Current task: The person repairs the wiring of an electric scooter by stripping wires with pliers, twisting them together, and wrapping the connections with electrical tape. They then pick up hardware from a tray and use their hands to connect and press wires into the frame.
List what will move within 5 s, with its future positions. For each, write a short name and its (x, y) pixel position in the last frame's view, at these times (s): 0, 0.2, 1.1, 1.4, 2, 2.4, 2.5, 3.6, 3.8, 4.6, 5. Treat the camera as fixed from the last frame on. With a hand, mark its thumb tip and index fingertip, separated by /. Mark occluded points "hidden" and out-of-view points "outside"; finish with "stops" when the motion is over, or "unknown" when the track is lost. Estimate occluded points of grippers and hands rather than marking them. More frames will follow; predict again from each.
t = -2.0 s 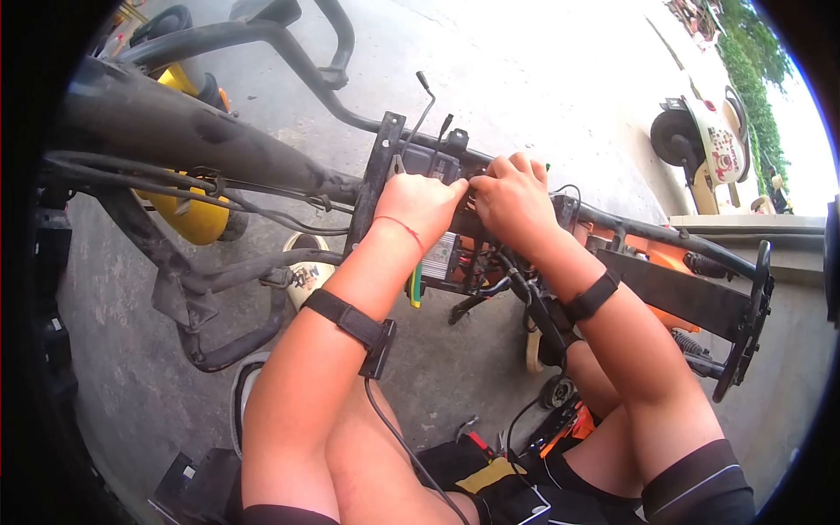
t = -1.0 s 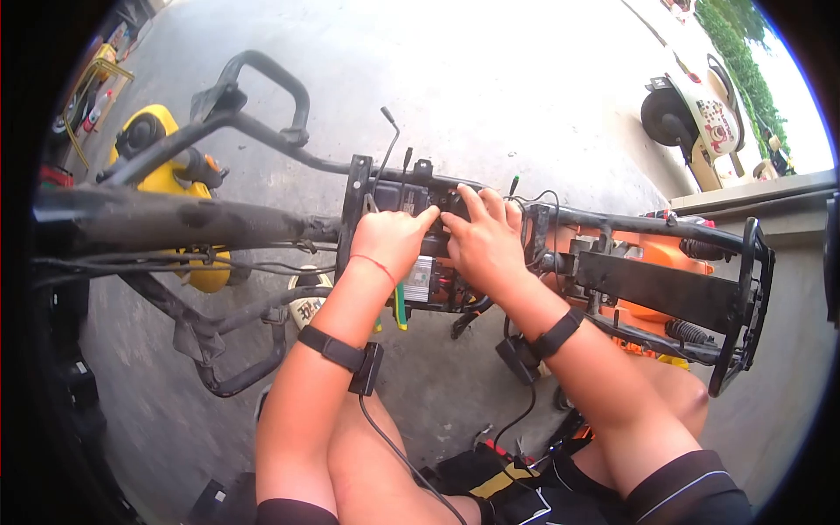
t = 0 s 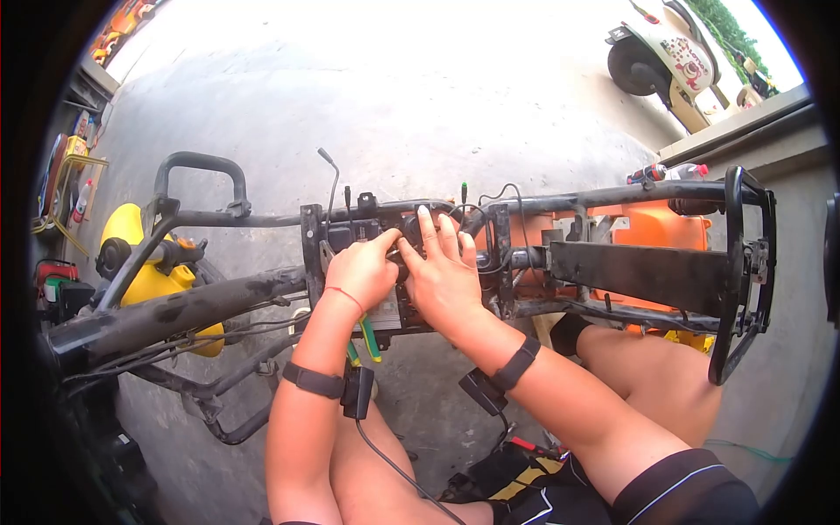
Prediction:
thin black wire: (398, 249) (398, 253) (398, 251) (398, 250) (399, 250) (401, 248) (402, 248) (410, 249) (419, 246) stops
right hand: (418, 270)/(408, 238) (417, 270)/(407, 240) (419, 258)/(405, 243) (417, 254)/(406, 240) (415, 247)/(404, 236) (420, 245)/(406, 234) (420, 247)/(403, 234) (425, 226)/(416, 216) (453, 241)/(450, 238) (436, 252)/(439, 257) (442, 246)/(448, 243)

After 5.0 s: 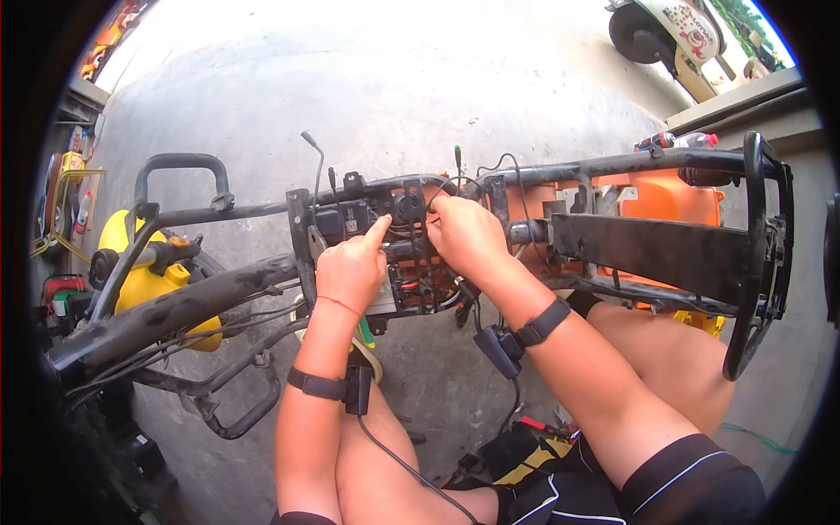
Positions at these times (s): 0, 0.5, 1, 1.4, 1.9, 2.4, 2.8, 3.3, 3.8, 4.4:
left hand: (375, 250)/(389, 218) (375, 249)/(389, 218) (376, 248)/(390, 217) (377, 244)/(389, 216) (391, 221)/(382, 213) (384, 215)/(374, 210) stops

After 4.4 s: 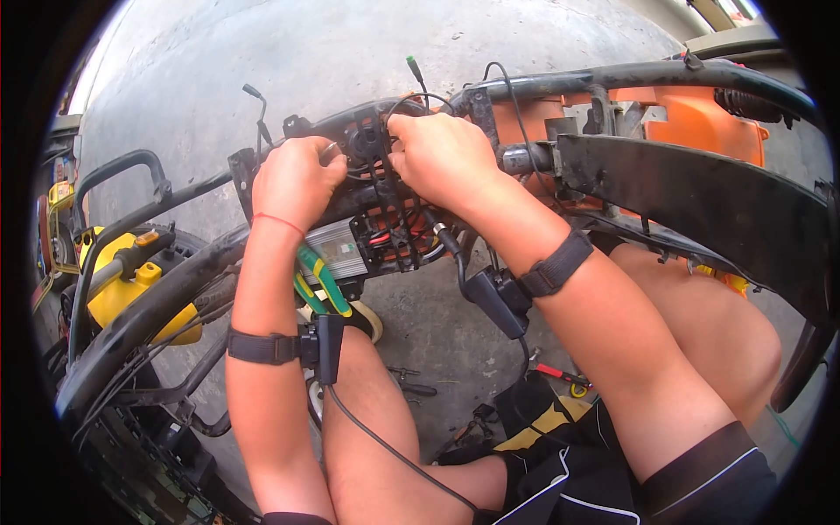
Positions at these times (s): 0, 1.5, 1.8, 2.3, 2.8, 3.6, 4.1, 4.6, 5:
left hand: (340, 161)/(331, 156) (339, 160)/(323, 150) (344, 161)/(335, 152) (344, 161)/(334, 152) (344, 162)/(336, 154) (351, 174)/(350, 166) (371, 146)/(368, 138) (404, 141)/(380, 125) (422, 133)/(398, 122)
right hand: (402, 152)/(406, 144) (402, 154)/(407, 142) (401, 154)/(406, 142) (400, 155)/(406, 142) (400, 155)/(406, 142) (403, 143)/(402, 110) (381, 157)/(388, 121) (399, 151)/(395, 119) (386, 158)/(384, 124)

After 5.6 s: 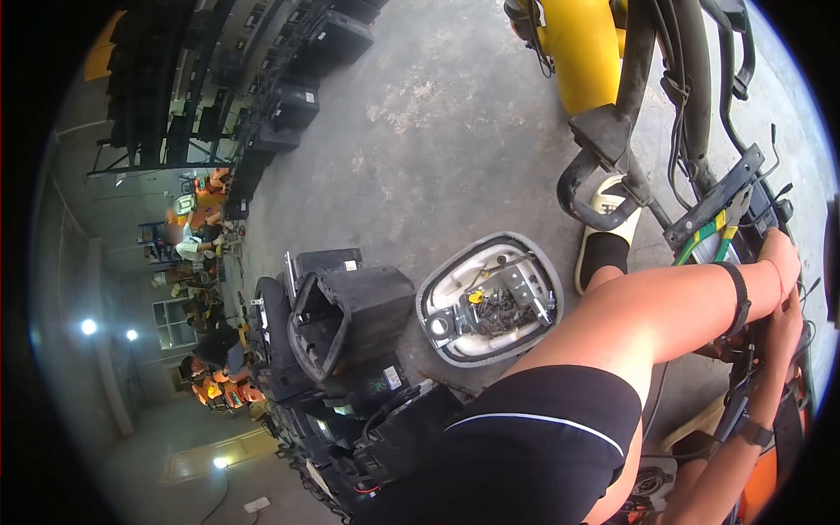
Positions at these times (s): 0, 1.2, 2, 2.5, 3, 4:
thin black wire: hidden hidden (777, 281) (777, 283) (778, 286) (799, 278)
left hand: (778, 283)/(779, 270) (781, 279)/(781, 262) (773, 255)/(768, 245) (775, 257)/(768, 253) (778, 255)/(774, 252) (813, 216)/(812, 232)
right hand: (782, 291)/(791, 275) (779, 293)/(784, 279) (782, 300)/(790, 297) (783, 304)/(791, 299) (784, 302)/(791, 299) (809, 285)/(809, 284)

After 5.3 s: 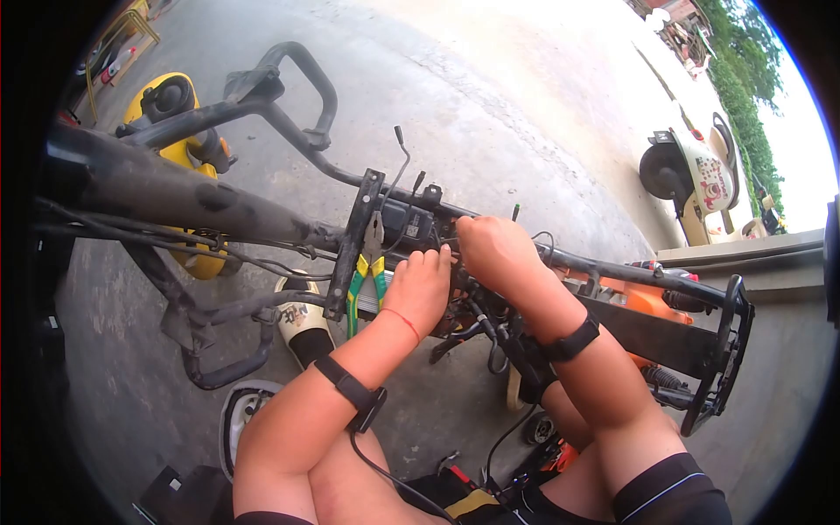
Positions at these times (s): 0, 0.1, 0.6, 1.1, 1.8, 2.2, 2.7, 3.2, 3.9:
left hand: (439, 283)/(444, 246) (438, 283)/(443, 247) (438, 284)/(445, 249) (448, 291)/(441, 250) (440, 282)/(443, 255) (436, 234)/(437, 226) (447, 240)/(446, 226) (443, 241)/(446, 221) (443, 239)/(439, 227)
right hand: (465, 245)/(473, 241) (466, 245)/(473, 241) (462, 245)/(471, 241) (444, 233)/(464, 245) (456, 248)/(464, 243) (447, 239)/(458, 237) (457, 237)/(468, 238) (456, 232)/(459, 233) (446, 234)/(460, 236)

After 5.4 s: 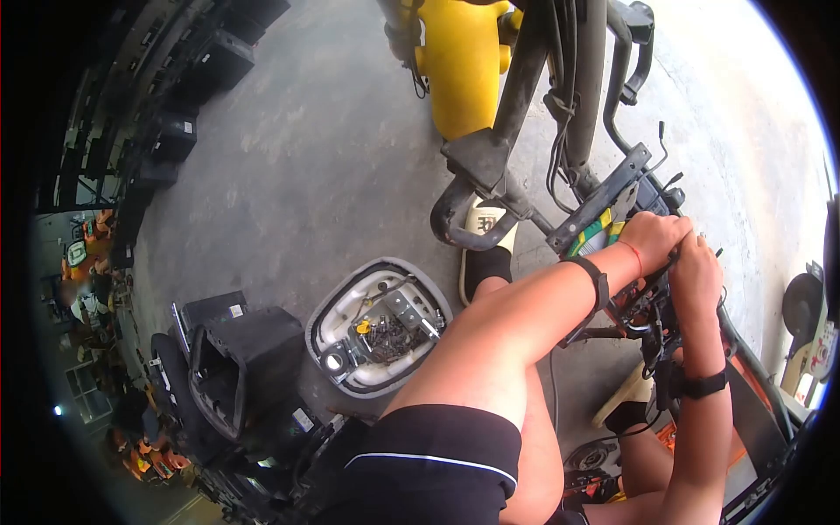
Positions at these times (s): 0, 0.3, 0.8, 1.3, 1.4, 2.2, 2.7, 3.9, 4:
left hand: (677, 238)/(681, 230) (680, 238)/(681, 233) (677, 243)/(677, 237) (674, 239)/(671, 242) (674, 240)/(671, 242) (657, 207)/(666, 199) (633, 196)/(644, 191) (617, 194)/(627, 169) (616, 191)/(626, 165)

